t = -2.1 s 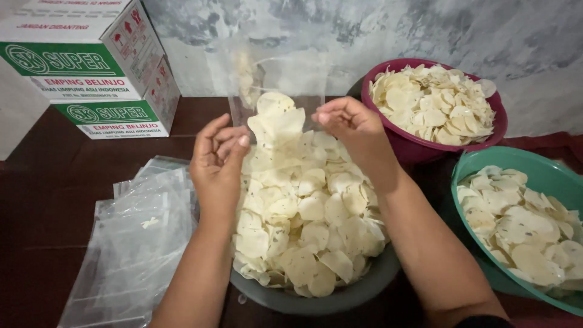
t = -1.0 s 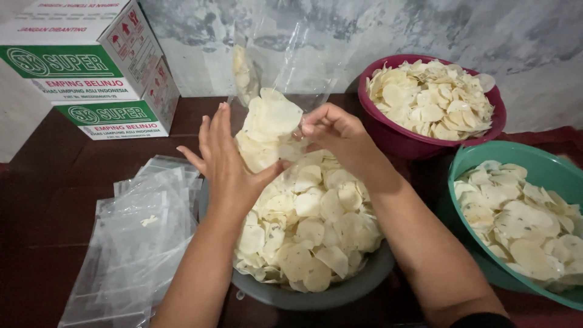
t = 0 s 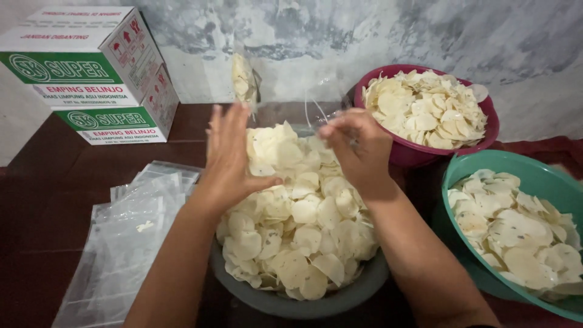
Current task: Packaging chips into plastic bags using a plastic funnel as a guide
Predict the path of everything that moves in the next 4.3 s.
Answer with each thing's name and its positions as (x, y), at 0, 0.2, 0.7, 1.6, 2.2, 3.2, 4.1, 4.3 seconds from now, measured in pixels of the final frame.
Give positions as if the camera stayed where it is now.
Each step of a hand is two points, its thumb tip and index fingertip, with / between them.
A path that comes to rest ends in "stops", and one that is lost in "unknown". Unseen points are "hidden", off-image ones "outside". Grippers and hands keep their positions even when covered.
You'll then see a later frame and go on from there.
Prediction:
clear plastic bag of chips: (287, 132) (280, 141) (279, 147) (282, 147) (288, 153) (290, 157) stops
left hand: (282, 184)/(245, 105) (269, 175)/(239, 117) (274, 193)/(245, 123) (265, 176)/(248, 122) (274, 182)/(252, 122) (277, 187)/(255, 125) (277, 182)/(258, 127) (279, 190)/(264, 132)
right hand: (323, 127)/(328, 124) (315, 129)/(320, 125) (298, 140)/(297, 124) (304, 163)/(297, 150) (300, 168)/(287, 146) (303, 183)/(283, 156) (306, 184)/(286, 155) (308, 210)/(274, 165)

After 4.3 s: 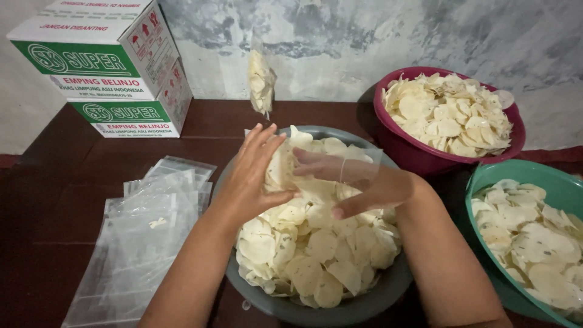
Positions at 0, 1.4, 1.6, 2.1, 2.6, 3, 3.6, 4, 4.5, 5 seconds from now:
clear plastic bag of chips: (312, 166) (308, 164) (311, 169) (308, 165) (304, 158) (310, 166) (273, 128) (271, 132) (271, 131) (287, 146)
small bunch of pale chips: hidden hidden hidden hidden hidden hidden hidden (314, 214) (311, 210) (366, 109)
left hand: (297, 195)/(285, 136) (298, 204)/(279, 131) (300, 219)/(286, 134) (296, 200)/(282, 136) (290, 190)/(274, 129) (296, 200)/(284, 138) (286, 175)/(259, 128) (287, 178)/(255, 131) (276, 180)/(257, 141) (287, 190)/(261, 138)
right hand: (332, 219)/(295, 171) (327, 198)/(306, 179) (330, 202)/(303, 178) (321, 202)/(299, 174) (327, 191)/(319, 170) (317, 209)/(302, 187) (353, 173)/(339, 172) (325, 228)/(316, 201) (314, 218)/(310, 203) (378, 112)/(383, 78)

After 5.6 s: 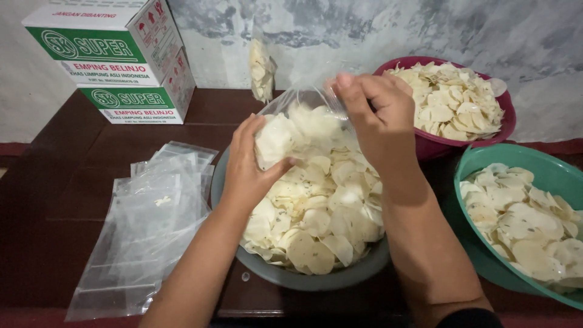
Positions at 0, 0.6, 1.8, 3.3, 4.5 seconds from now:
clear plastic bag of chips: (299, 126) (304, 135) (270, 123) (292, 133) (292, 138)
small bunch of pale chips: hidden hidden hidden (367, 161) (343, 83)
left hand: (295, 163)/(262, 119) (306, 187)/(269, 122) (284, 170)/(237, 117) (293, 178)/(251, 125) (298, 181)/(251, 125)
right hand: (341, 84)/(333, 98) (355, 99)/(346, 72) (305, 196)/(302, 158) (368, 171)/(351, 151) (343, 79)/(376, 58)

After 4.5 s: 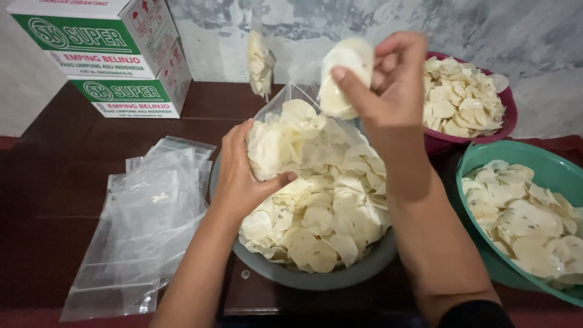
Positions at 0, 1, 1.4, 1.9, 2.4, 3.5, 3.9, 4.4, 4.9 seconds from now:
clear plastic bag of chips: (291, 135) (296, 140) (298, 142) (299, 143) (300, 134) (300, 135) (296, 132) (269, 142) (275, 145)
left hand: (297, 179)/(249, 121) (296, 184)/(251, 124) (297, 188)/(256, 125) (298, 190)/(261, 127) (293, 184)/(255, 125) (282, 177)/(261, 135) (246, 143)/(214, 116) (196, 129)/(192, 115) (230, 139)/(209, 112)
right hand: (346, 73)/(381, 50) (330, 107)/(331, 100) (324, 126)/(308, 113) (319, 153)/(310, 138) (342, 129)/(330, 127) (374, 157)/(328, 135) (359, 97)/(350, 116) (329, 138)/(317, 108) (323, 146)/(307, 134)

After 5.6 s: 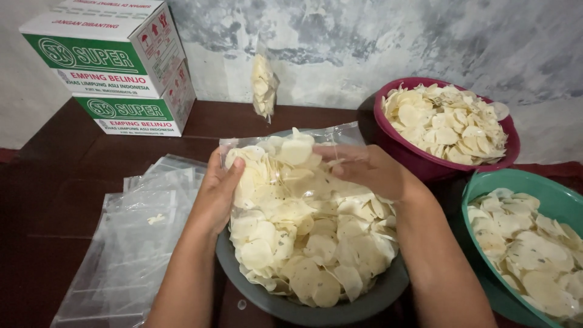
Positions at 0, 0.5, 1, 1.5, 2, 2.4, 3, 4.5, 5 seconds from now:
left hand: (236, 161)/(232, 145) (250, 171)/(219, 136) (249, 170)/(218, 139) (250, 168)/(219, 138) (241, 161)/(214, 138) (244, 164)/(215, 137) (250, 172)/(221, 138) (238, 162)/(214, 136) (244, 165)/(224, 139)
right hand: (330, 173)/(317, 156) (328, 179)/(311, 155) (336, 181)/(318, 160) (327, 192)/(306, 179) (337, 175)/(326, 162) (334, 172)/(318, 157) (332, 187)/(311, 157) (334, 182)/(326, 178) (335, 189)/(314, 170)

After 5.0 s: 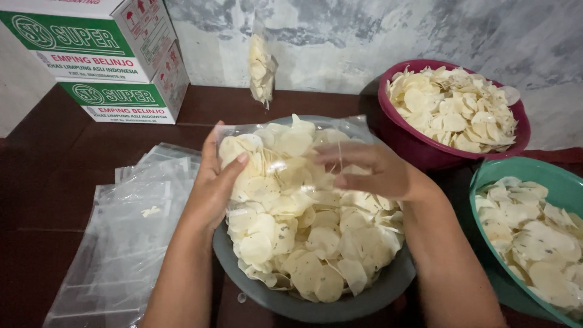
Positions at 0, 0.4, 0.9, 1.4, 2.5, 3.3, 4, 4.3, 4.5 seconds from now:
clear plastic bag of chips: (284, 166) (287, 168) (279, 156) (304, 165) (306, 167) (306, 162) (287, 145) (289, 153) (292, 159)
small bunch of pale chips: hidden hidden hidden hidden hidden hidden hidden (345, 137) (387, 114)
left hand: (239, 154)/(217, 126) (245, 158)/(222, 126) (237, 157)/(202, 124) (296, 216)/(255, 125) (294, 203)/(275, 145) (295, 203)/(273, 143) (278, 188)/(250, 141) (276, 195)/(253, 147) (279, 199)/(255, 147)
right hand: (336, 179)/(313, 159) (339, 186)/(310, 151) (338, 165)/(322, 147) (345, 161)/(329, 160) (345, 181)/(327, 178) (362, 159)/(345, 150) (340, 167)/(339, 162) (347, 143)/(345, 121) (403, 101)/(413, 88)

